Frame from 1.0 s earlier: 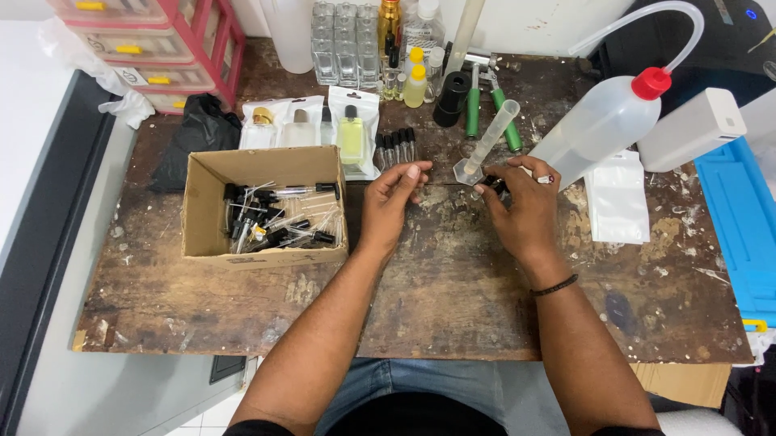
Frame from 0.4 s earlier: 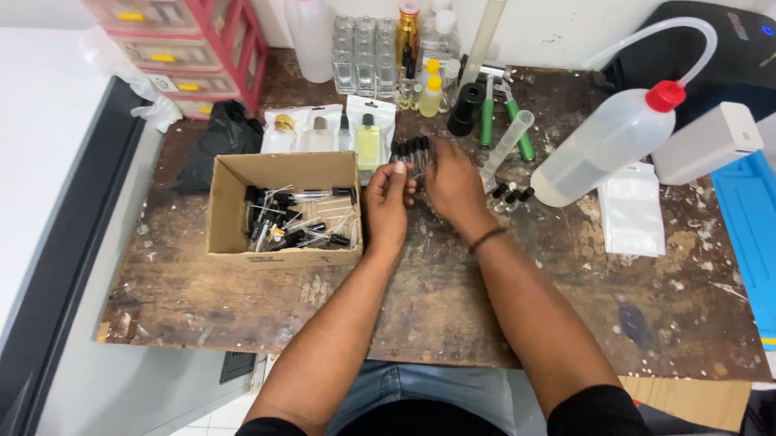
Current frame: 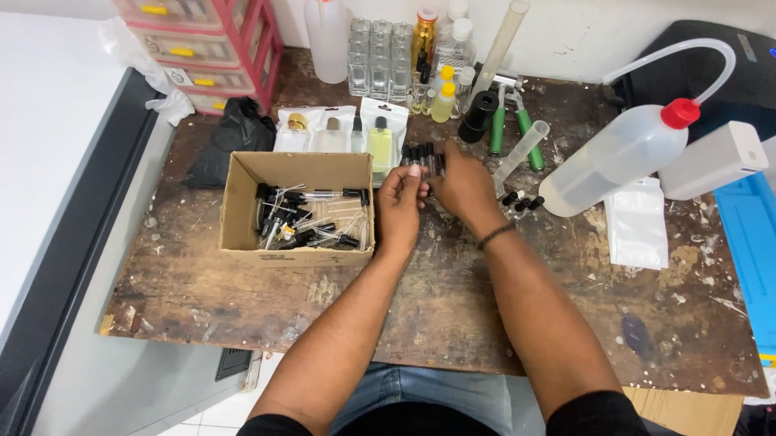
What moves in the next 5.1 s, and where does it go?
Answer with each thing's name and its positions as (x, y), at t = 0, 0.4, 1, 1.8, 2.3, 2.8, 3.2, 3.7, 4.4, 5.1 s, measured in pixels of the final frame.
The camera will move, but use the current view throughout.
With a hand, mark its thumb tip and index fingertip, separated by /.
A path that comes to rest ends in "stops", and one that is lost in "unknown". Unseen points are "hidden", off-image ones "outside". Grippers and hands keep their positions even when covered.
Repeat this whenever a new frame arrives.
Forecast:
small glass vial with black cap: (440, 163) (448, 196) (454, 209) (468, 211) (466, 212) (467, 212) (467, 212) (447, 202) (461, 203) (493, 201)
left hand: (414, 168)/(423, 171) (450, 184)/(450, 175) (428, 172)/(439, 168) (420, 169)/(431, 165) (419, 168)/(432, 165) (419, 169)/(432, 165) (420, 169)/(432, 165) (446, 182)/(450, 175) (459, 193)/(456, 175) (442, 177)/(449, 172)
right hand: (431, 180)/(435, 155) (448, 208)/(454, 190) (450, 211)/(442, 210) (476, 191)/(454, 209) (473, 192)/(451, 211) (472, 193)/(451, 210) (475, 190)/(450, 206) (454, 205)/(454, 183) (464, 203)/(469, 181) (493, 200)/(498, 189)

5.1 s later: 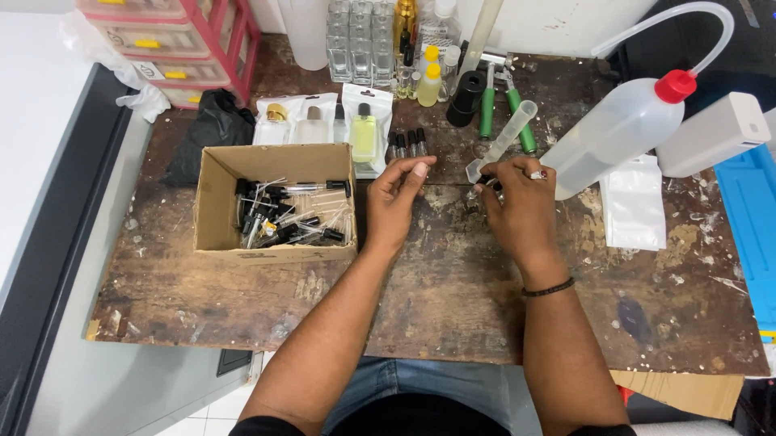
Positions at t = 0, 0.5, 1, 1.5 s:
small glass vial with black cap: (422, 143) (422, 143) (421, 141) (414, 184)
left hand: (424, 165)/(431, 159) (391, 160)/(402, 156) (380, 155)/(390, 163) (404, 160)/(406, 156)
right hand: (480, 186)/(484, 174) (468, 179)/(472, 180) (421, 159)/(423, 145) (417, 193)/(422, 179)

